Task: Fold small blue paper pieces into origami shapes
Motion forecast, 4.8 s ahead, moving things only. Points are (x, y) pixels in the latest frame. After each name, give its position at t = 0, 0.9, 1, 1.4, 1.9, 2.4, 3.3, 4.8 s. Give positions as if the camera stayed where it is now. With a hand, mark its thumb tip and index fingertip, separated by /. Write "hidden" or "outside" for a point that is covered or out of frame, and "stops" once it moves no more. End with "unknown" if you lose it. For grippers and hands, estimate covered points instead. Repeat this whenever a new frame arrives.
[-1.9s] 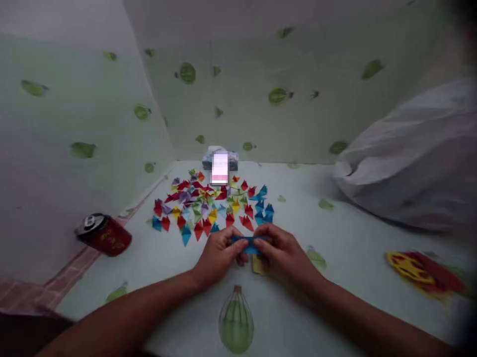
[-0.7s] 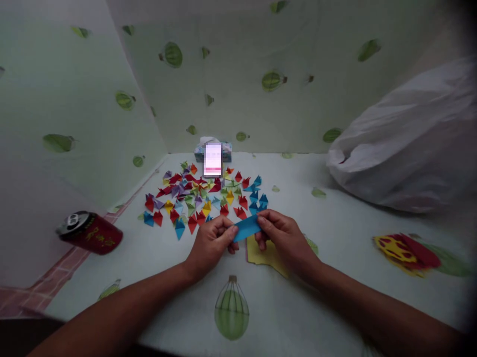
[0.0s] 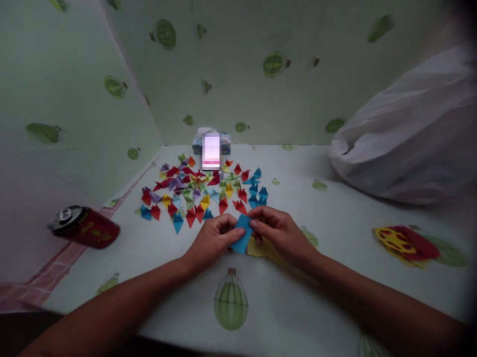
left hand: (246, 228)/(239, 234) (245, 230)/(237, 232) (245, 228)/(236, 232) (245, 226)/(239, 232) (243, 225)/(243, 230) (244, 229)/(237, 230) (240, 226)/(239, 223) (238, 224)/(236, 222)
right hand: (249, 221)/(248, 221) (246, 223)/(251, 228) (247, 221)/(249, 224) (248, 226)/(246, 223) (253, 229)/(246, 231) (248, 229)/(247, 223) (251, 230)/(245, 229) (253, 231)/(244, 237)

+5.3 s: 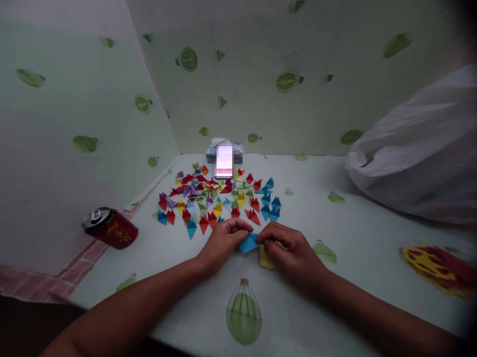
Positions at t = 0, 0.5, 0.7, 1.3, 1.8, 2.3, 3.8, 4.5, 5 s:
left hand: (252, 233)/(252, 231) (256, 232)/(252, 237) (255, 231)/(251, 236) (255, 226)/(249, 231) (253, 227)/(248, 230) (257, 236)/(254, 240) stops
right hand: (269, 241)/(259, 247) (267, 244)/(256, 249) (267, 241)/(256, 246) (263, 235)/(261, 234) (263, 231)/(262, 232) (260, 236)/(265, 248) (259, 234)/(267, 250) stops

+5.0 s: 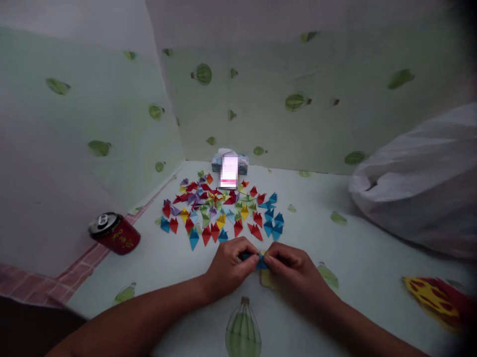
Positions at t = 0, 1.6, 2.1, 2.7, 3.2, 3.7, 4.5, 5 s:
left hand: (258, 257)/(259, 261) (262, 260)/(257, 267) (255, 244)/(263, 246) (264, 261)/(255, 265) (261, 254)/(257, 251) (260, 252)/(256, 252) (260, 252)/(258, 250) (262, 259)/(259, 256)

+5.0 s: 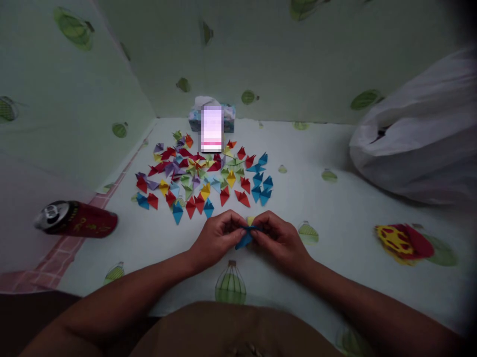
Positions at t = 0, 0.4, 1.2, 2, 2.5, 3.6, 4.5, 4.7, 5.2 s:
small blue origami paper: (246, 236) (244, 238) (241, 235) (247, 226) (249, 230) (247, 233) (250, 232) (250, 234) (249, 238)
left hand: (247, 232)/(245, 228) (245, 230)/(240, 224) (244, 222)/(237, 219) (246, 225)/(242, 218) (239, 224)/(241, 230) (244, 225)/(242, 221) (244, 229)/(244, 224) stops
right hand: (253, 233)/(255, 233) (254, 233)/(250, 233) (255, 233)/(247, 235) (251, 224)/(253, 230) (263, 224)/(257, 224) (250, 236)/(248, 214) (252, 228)/(253, 220) (253, 225)/(255, 221) (256, 226)/(253, 227)

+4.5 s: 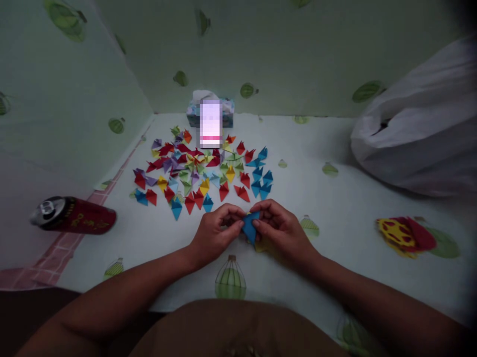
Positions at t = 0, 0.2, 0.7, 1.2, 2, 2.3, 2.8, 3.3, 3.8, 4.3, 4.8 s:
left hand: (244, 223)/(244, 218) (244, 223)/(243, 219) (246, 223)/(242, 220) (243, 221)/(241, 220) (244, 218)/(240, 214) (243, 218)/(238, 212) (240, 218)/(234, 214) (241, 219)/(241, 215) (245, 217)/(243, 223) stops
right hand: (251, 222)/(252, 214) (252, 219)/(254, 215) (255, 220)/(253, 220) (258, 223)/(256, 227) (257, 223)/(255, 226) (256, 220)/(255, 213) (258, 213)/(253, 211) (251, 218)/(254, 230) (252, 217)/(251, 228) stops

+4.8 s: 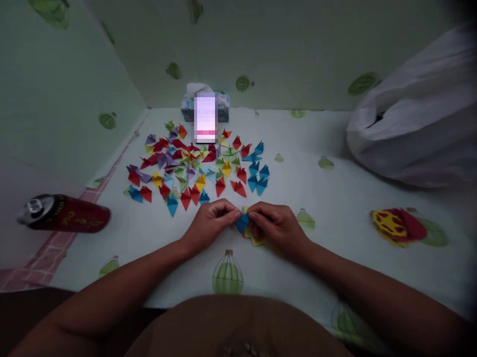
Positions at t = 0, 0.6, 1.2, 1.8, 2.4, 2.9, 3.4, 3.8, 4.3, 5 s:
small blue origami paper: (242, 223) (244, 222) (242, 226) (244, 225) (249, 225) (241, 220) (246, 237) (250, 249) (253, 250) (254, 245)
left hand: (242, 213)/(240, 219) (242, 216)/(238, 224) (243, 213)/(239, 223) (243, 215)/(236, 221) (239, 216)/(244, 209) (239, 216)/(233, 219) (246, 233)/(243, 234) (251, 237)/(247, 242) (254, 237)/(248, 244) (256, 243)/(251, 240)
right hand: (248, 213)/(246, 223) (246, 212)/(248, 227) (245, 212)/(253, 225) (241, 218)/(251, 227) (249, 211)/(254, 224) (244, 223)/(247, 215) (262, 235)/(250, 234) (268, 249)/(248, 244) (268, 247)/(253, 246) (265, 242)/(265, 244)

